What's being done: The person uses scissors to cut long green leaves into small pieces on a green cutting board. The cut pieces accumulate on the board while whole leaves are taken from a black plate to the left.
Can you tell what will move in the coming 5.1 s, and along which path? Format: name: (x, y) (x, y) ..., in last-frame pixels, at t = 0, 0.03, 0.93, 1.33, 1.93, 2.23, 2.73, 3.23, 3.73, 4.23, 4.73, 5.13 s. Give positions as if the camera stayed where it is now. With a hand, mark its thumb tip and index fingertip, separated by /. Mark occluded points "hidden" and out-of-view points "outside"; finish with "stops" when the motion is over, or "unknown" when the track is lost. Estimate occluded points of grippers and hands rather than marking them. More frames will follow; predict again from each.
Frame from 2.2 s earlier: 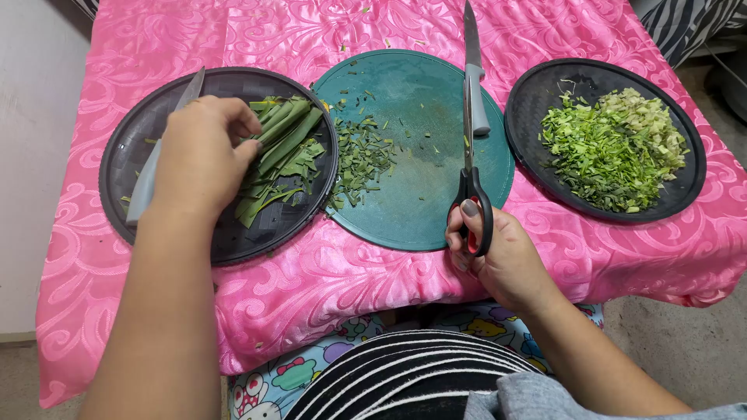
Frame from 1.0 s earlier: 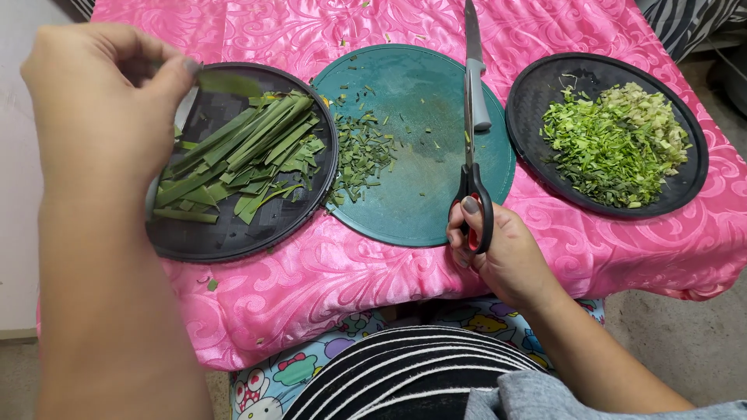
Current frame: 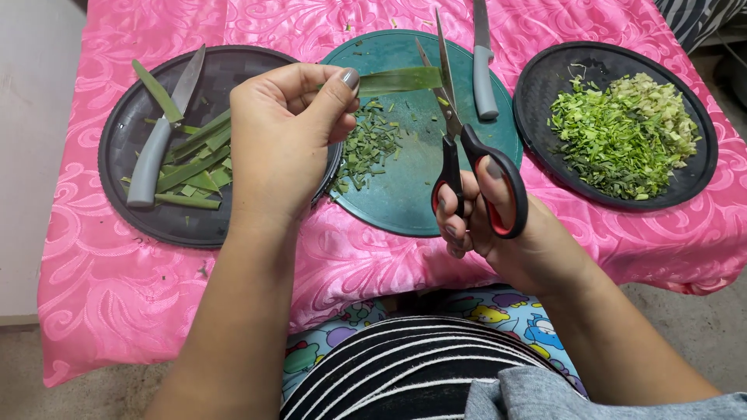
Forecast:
black and red scissors: (455, 126) (453, 126) (451, 133) (449, 131) (445, 134) (445, 141) (445, 139) (444, 141) (443, 140) (440, 151) stops
long green leaf strip: (388, 82) (388, 82) (382, 79) (393, 84) (392, 86) (382, 79) (384, 79) (401, 89) (401, 94) (390, 85) (388, 85) (404, 100)
left hand: (349, 73)/(354, 80) (349, 74)/(354, 81) (347, 72)/(353, 79) (359, 79)/(364, 86) (362, 81)/(366, 87) (350, 72)/(355, 81) (353, 72)/(358, 81) (374, 80)/(378, 89) (379, 86)/(382, 96) (364, 75)/(369, 86) (366, 77)/(372, 86) (385, 88)/(388, 98)
right hand: (489, 165)/(453, 213) (486, 167)/(453, 214) (480, 174)/(449, 213) (476, 177)/(448, 211) (469, 177)/(446, 215) (481, 186)/(446, 208) (477, 186)/(441, 215) (457, 187)/(440, 222) (466, 187)/(441, 215) (472, 192)/(439, 217) (467, 191)/(441, 220) (464, 193)/(439, 223)

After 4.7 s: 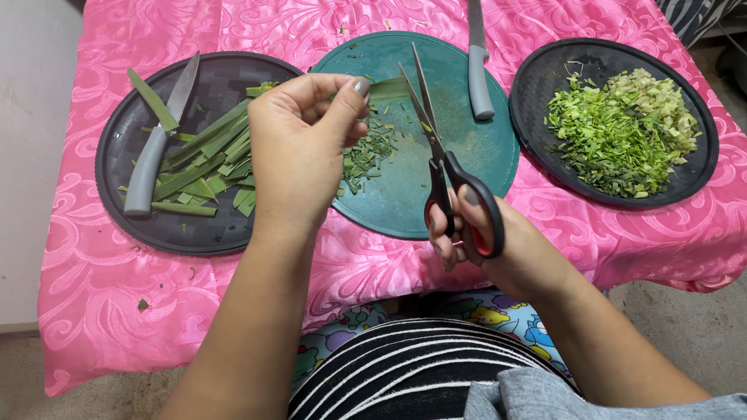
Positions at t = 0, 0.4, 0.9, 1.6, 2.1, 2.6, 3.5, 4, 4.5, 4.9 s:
black and red scissors: (438, 149) (435, 148) (433, 155) (435, 154) (435, 156) (435, 153) (430, 163) (427, 162) (429, 156) (477, 130)
long green leaf strip: (384, 90) (400, 104) (385, 90) (396, 94) (391, 90) (403, 101) (383, 89) (395, 98) (400, 99) (426, 119)
left hand: (361, 82)/(368, 90) (381, 93)/(384, 102) (365, 80)/(369, 88) (378, 82)/(381, 89) (373, 80)/(377, 92) (389, 90)/(394, 96) (367, 79)/(372, 87) (382, 85)/(385, 92) (387, 86)/(390, 92) (416, 110)/(417, 117)
right hand: (465, 193)/(440, 222) (462, 196)/(438, 225) (467, 204)/(436, 223) (461, 203)/(435, 226) (461, 201)/(437, 230) (453, 202)/(439, 234) (461, 211)/(435, 239) (445, 210)/(436, 241) (454, 202)/(437, 239) (463, 185)/(453, 198)

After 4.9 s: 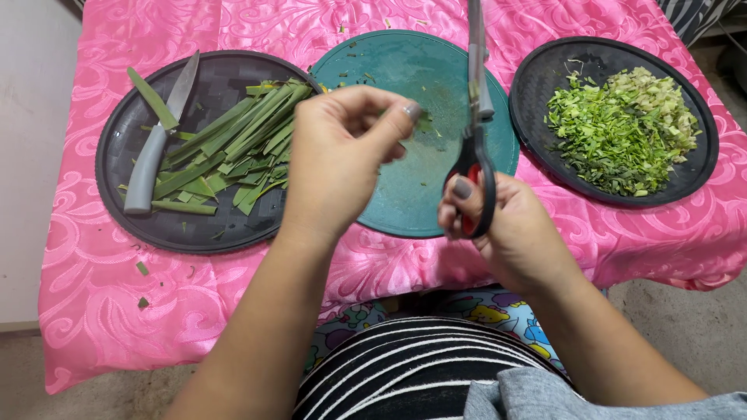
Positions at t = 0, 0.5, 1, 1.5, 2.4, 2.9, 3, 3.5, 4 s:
black and red scissors: (474, 128) (547, 110) (442, 154) (431, 149) (427, 156) (424, 158) (425, 153) (421, 164) (421, 166)
long green leaf strip: (423, 117) (461, 170) (383, 71) (395, 93) (388, 94) (385, 96) (392, 101) (384, 96) (382, 96)
left hand: (412, 108)/(414, 115) (445, 154)/(442, 164) (357, 61)/(362, 72) (373, 77)/(377, 86) (370, 80)/(374, 88) (369, 82)/(373, 89) (377, 91)/(380, 95) (370, 86)/(374, 92) (367, 84)/(371, 92)
right hand: (460, 183)/(451, 197) (486, 173)/(488, 172) (478, 195)/(427, 232) (457, 191)/(437, 230) (461, 200)/(429, 232) (452, 203)/(425, 228) (453, 199)/(426, 227) (450, 211)/(423, 238) (445, 217)/(426, 241)

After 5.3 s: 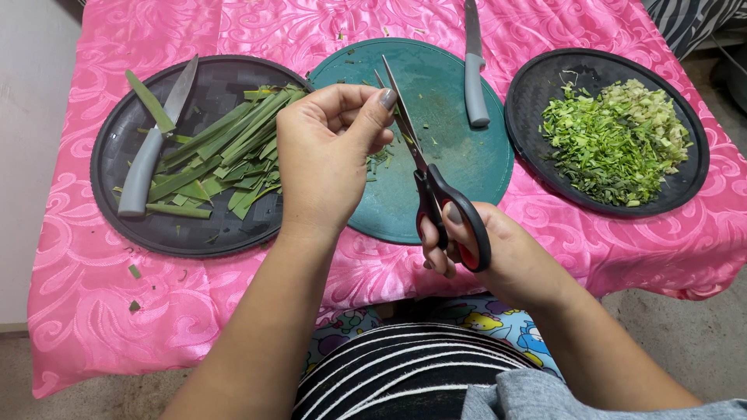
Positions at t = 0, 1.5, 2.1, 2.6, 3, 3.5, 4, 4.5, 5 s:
black and red scissors: (421, 165) (451, 159) (448, 159) (439, 170) (435, 163) (435, 161) (430, 167) (431, 168) (423, 177)
long green leaf strip: (149, 102) (158, 108) (348, 83) (375, 91) (400, 122) (399, 126) (385, 112) (384, 114) (392, 125)
left hand: (389, 94)/(390, 101) (150, 97)/(103, 78) (331, 103)/(321, 97) (359, 101)/(363, 108) (389, 123)/(387, 144) (378, 129)/(375, 150) (367, 118)/(365, 136) (364, 117)/(362, 135) (371, 127)/(368, 144)
right hand: (449, 209)/(429, 245) (461, 198)/(446, 225) (456, 200)/(444, 226) (470, 211)/(440, 230) (461, 198)/(441, 228) (457, 198)/(443, 231) (455, 205)/(437, 229) (449, 206)/(437, 239) (439, 216)/(433, 243)

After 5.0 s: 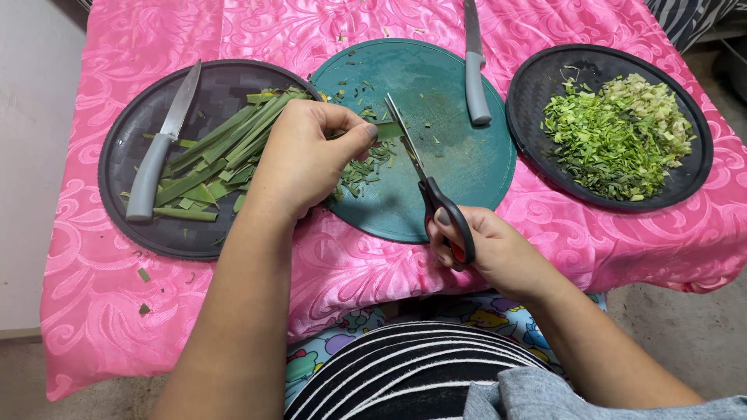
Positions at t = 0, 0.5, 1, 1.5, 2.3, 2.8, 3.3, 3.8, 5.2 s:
black and red scissors: (424, 178) (426, 176) (427, 178) (428, 177) (425, 180) (425, 180) (426, 180) (508, 139) (436, 159)
long green leaf strip: (388, 129) (391, 131) (383, 119) (377, 112) (381, 117) (382, 118) (390, 135) (449, 198) (398, 121)
left hand: (370, 131)/(368, 148) (374, 130)/(372, 148) (369, 121)/(369, 136) (366, 115)/(368, 128) (372, 119)/(370, 135) (371, 119)/(369, 132) (385, 133)/(380, 146) (442, 203)/(430, 204) (381, 117)/(376, 125)
right hand: (439, 217)/(435, 244) (447, 214)/(436, 248) (451, 212)/(434, 242) (451, 213)/(438, 244) (449, 220)/(432, 239) (447, 219)/(438, 248) (440, 223)/(440, 246) (459, 198)/(456, 201) (464, 196)/(435, 229)

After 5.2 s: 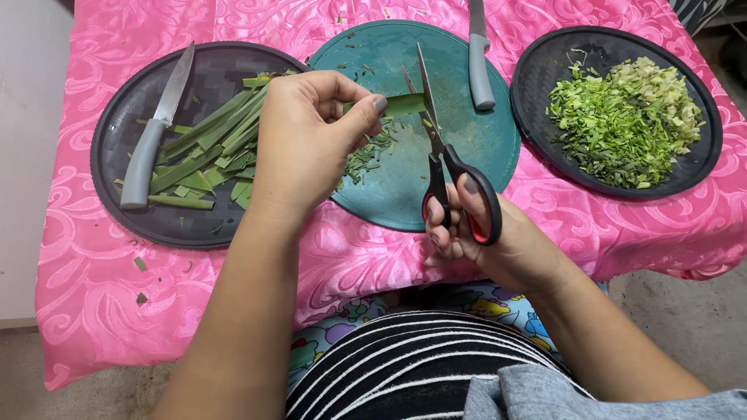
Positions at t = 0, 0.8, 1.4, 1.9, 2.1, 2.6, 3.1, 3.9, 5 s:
black and red scissors: (438, 146) (431, 153) (431, 156) (429, 158) (432, 161) (432, 163) (425, 167) (422, 170) (462, 141)
long green leaf strip: (399, 105) (392, 97) (391, 98) (396, 104) (387, 97) (385, 97) (388, 103) (384, 98) hidden
left hand: (382, 100)/(376, 110) (371, 94)/(369, 106) (373, 95)/(371, 106) (381, 100)/(378, 111) (372, 93)/(372, 107) (374, 93)/(373, 105) (380, 97)/(377, 108) (377, 96)/(376, 105) (407, 119)/(402, 128)
right hand: (467, 184)/(436, 218) (451, 189)/(433, 226) (453, 192)/(436, 222) (447, 195)/(435, 233) (465, 201)/(439, 234) (465, 201)/(438, 233) (445, 208)/(436, 243) (455, 212)/(432, 239) (455, 192)/(445, 212)

